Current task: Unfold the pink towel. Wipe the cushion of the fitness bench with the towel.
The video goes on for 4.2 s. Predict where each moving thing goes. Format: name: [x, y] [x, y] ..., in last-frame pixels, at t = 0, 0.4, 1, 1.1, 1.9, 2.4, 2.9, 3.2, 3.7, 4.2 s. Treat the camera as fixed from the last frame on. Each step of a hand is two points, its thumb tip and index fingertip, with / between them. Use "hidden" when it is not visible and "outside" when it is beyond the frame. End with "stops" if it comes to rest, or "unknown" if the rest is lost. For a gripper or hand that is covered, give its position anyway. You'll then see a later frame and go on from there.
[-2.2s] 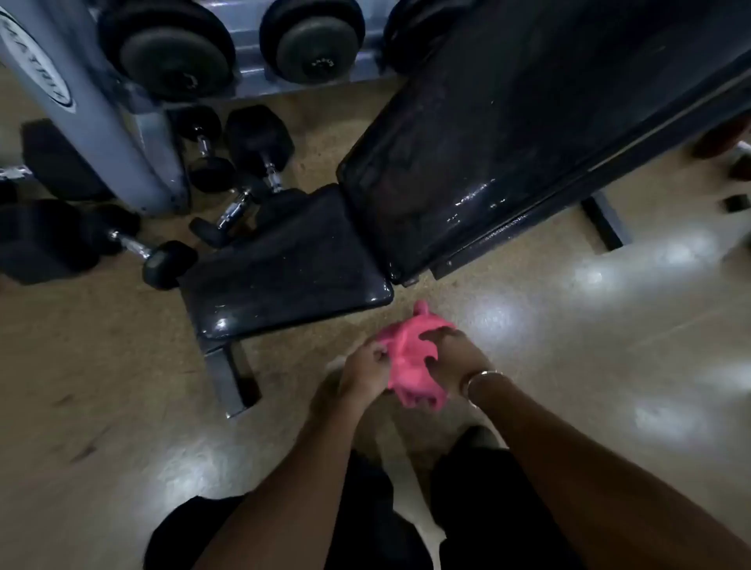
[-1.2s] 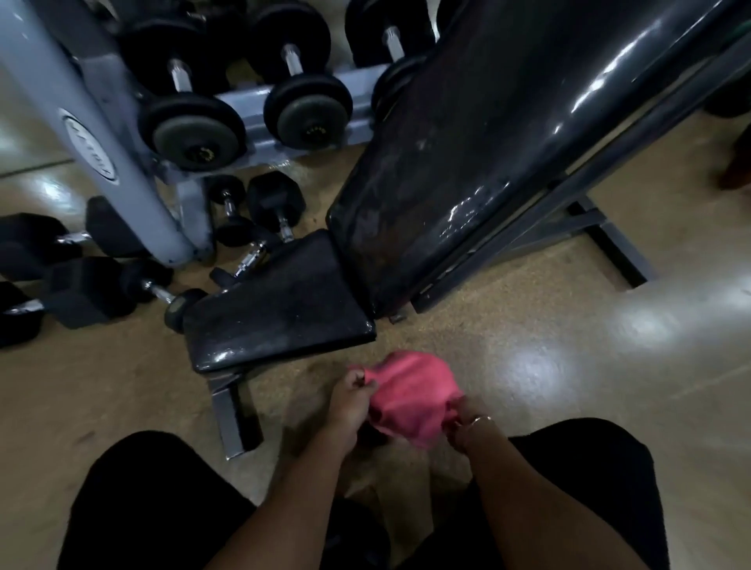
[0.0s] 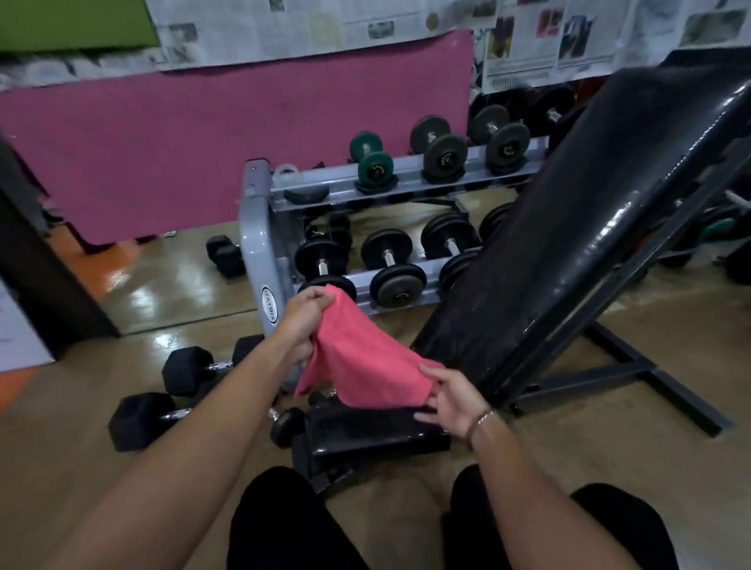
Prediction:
pink towel: [361, 357] [376, 336] [355, 290] [356, 295] [385, 362] [325, 430] [325, 413] [317, 410] stops
left hand: [333, 297]/[337, 298] [327, 300]/[322, 287] [287, 270]/[281, 271] [288, 270]/[281, 274] [347, 339]/[365, 339] [313, 412]/[313, 406] [325, 410]/[320, 408] [315, 418]/[316, 412] [316, 417]/[321, 408] [326, 426]/[329, 416]
right hand: [418, 370]/[411, 367] [435, 329]/[433, 287] [413, 269]/[418, 268] [410, 271]/[413, 270] [381, 343]/[376, 326] [341, 428]/[347, 423] [327, 442]/[323, 437] [401, 394]/[396, 384] [452, 356]/[452, 339] [453, 363]/[452, 343]

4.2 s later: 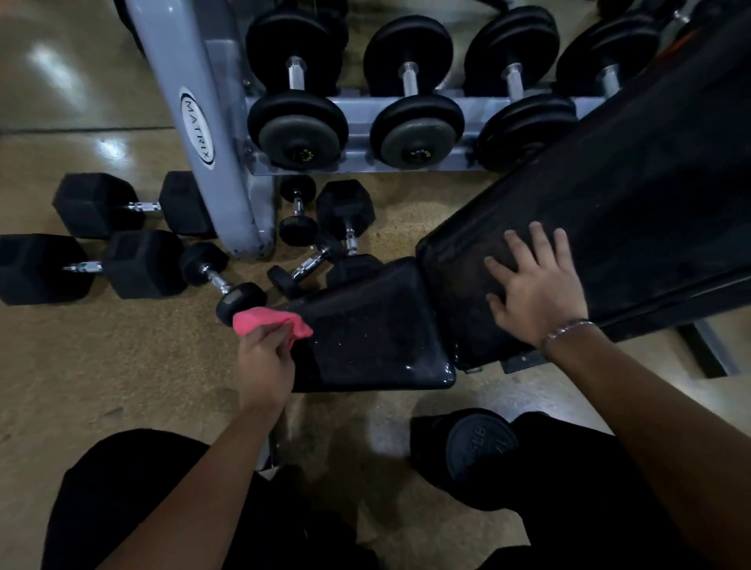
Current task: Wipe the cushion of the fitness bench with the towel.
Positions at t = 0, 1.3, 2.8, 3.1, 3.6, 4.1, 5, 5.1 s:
pink towel: [271, 324] [272, 348] [310, 304] [294, 308] [305, 310] [307, 338] [353, 360] [347, 362]
left hand: [281, 347]/[287, 331] [303, 352]/[310, 337] [336, 314]/[349, 304] [332, 316]/[340, 305] [342, 319]/[348, 307] [340, 352]/[352, 345] [395, 383]/[402, 371] [387, 372]/[394, 361]

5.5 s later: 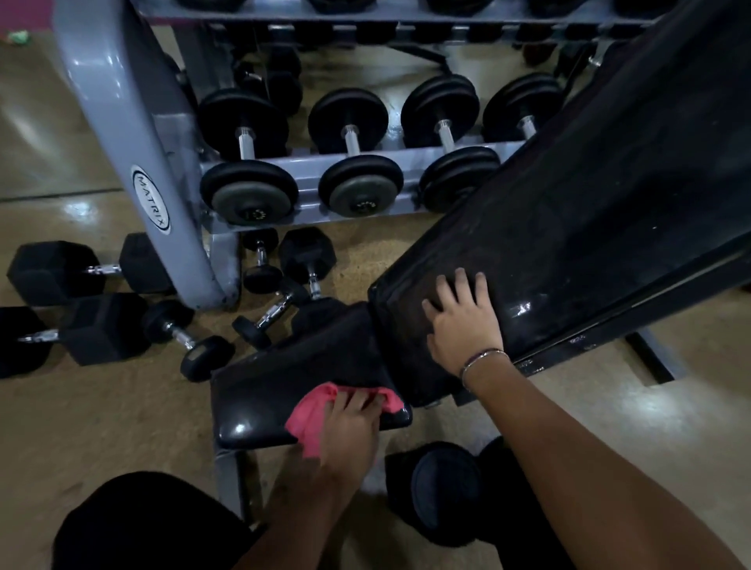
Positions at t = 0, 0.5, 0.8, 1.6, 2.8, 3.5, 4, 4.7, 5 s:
pink towel: [331, 409] [332, 394] [340, 409] [335, 379] [330, 338] [331, 328] [330, 351] [391, 363] [402, 384]
left hand: [372, 426]/[382, 411] [376, 398]/[380, 392] [382, 427]/[386, 416] [385, 381]/[385, 373] [363, 335]/[368, 320] [367, 340]/[372, 331] [366, 370]/[375, 357] [412, 346]/[413, 338] [410, 365]/[412, 353]
right hand: [426, 334]/[427, 295] [428, 336]/[428, 299] [428, 335]/[429, 299] [426, 338]/[431, 305] [426, 337]/[429, 302] [429, 336]/[431, 302] [441, 335]/[432, 301] [462, 316]/[460, 290] [461, 318]/[460, 292]

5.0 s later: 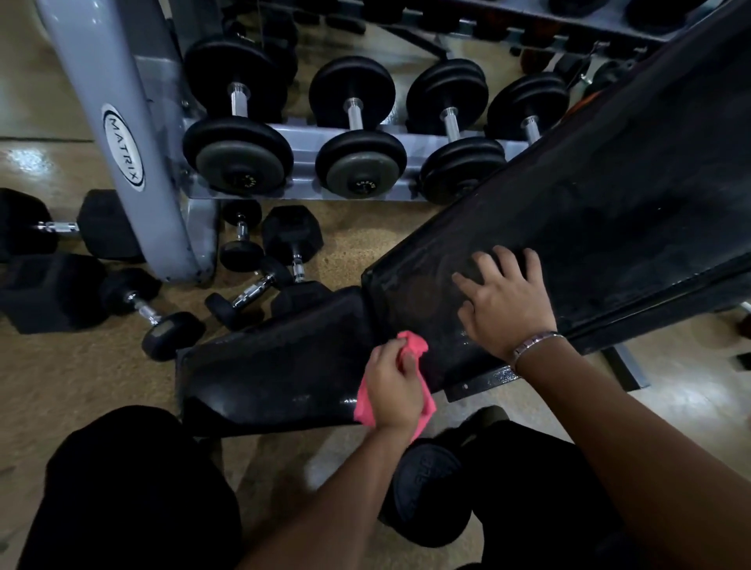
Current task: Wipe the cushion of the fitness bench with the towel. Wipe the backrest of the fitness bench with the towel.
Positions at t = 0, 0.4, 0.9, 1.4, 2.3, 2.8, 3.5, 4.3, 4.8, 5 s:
pink towel: [395, 376] [391, 340] [395, 330] [380, 289] [400, 252] [402, 281] [420, 303] [435, 346] [435, 363] [453, 350]
left hand: [406, 356]/[408, 344] [409, 325]/[416, 313] [407, 314]/[410, 305] [395, 272]/[398, 274] [416, 238]/[419, 243] [432, 272]/[435, 275] [451, 297]/[459, 288] [456, 355]/[469, 343] [449, 354]/[457, 341] [483, 352]/[490, 340]
right hand: [468, 309]/[467, 282] [467, 309]/[466, 282] [468, 308]/[469, 281] [466, 311]/[470, 286] [503, 278]/[504, 262] [501, 273]/[501, 259] [530, 267]/[527, 247] [537, 270]/[530, 252] [551, 284]/[550, 256] [551, 282]/[549, 257]

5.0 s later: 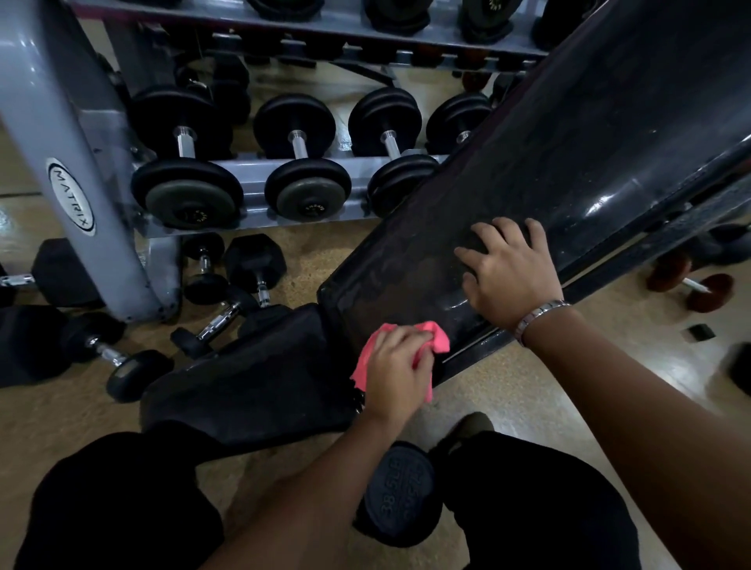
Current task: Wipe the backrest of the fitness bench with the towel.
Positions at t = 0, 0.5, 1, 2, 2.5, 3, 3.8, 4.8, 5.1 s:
pink towel: [397, 350] [421, 371] [417, 327] [389, 303] [383, 259] [372, 268] [386, 222] [399, 235] [407, 215]
left hand: [424, 348]/[430, 336] [428, 359]/[434, 349] [430, 305]/[434, 296] [412, 298]/[418, 287] [408, 253]/[415, 241] [392, 269]/[399, 256] [398, 207]/[403, 198] [413, 224]/[422, 212] [424, 205]/[431, 194]
right hand: [471, 277]/[468, 255] [478, 277]/[470, 257] [489, 273]/[482, 256] [489, 272]/[485, 263] [485, 267]/[482, 263] [484, 271]/[480, 264] [483, 270]/[479, 260] [510, 229]/[508, 210] [508, 227]/[507, 210]

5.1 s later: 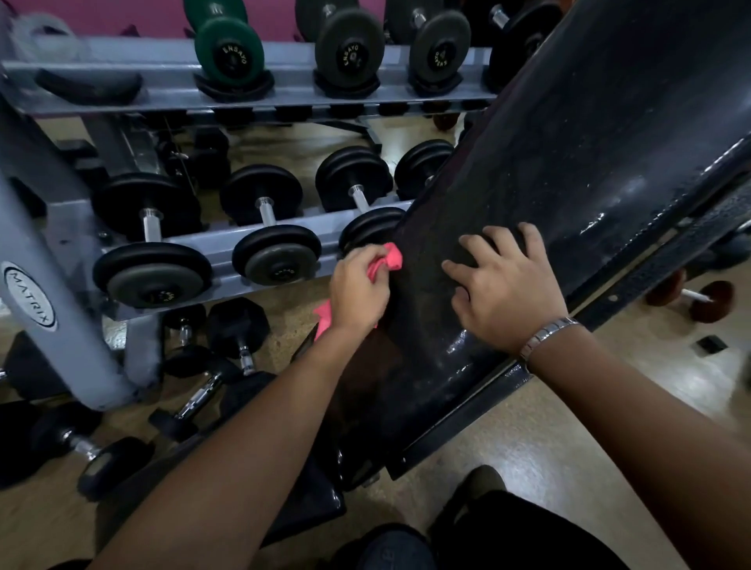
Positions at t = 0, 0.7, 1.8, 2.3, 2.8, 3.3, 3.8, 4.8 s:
pink towel: [364, 282] [386, 293] [431, 356] [429, 382] [436, 346] [446, 342] [453, 323] [479, 295]
left hand: [380, 270]/[387, 257] [408, 273]/[414, 262] [462, 352]/[475, 336] [451, 385]/[465, 371] [460, 335]/[468, 318] [468, 337]/[480, 322] [461, 309]/[474, 291] [525, 295]/[544, 278]
right hand: [463, 292]/[461, 271] [463, 293]/[459, 272] [498, 265]/[488, 258] [503, 271]/[489, 264] [499, 271]/[487, 264] [517, 249]/[482, 237] [564, 225]/[531, 205] [566, 216]/[542, 215]

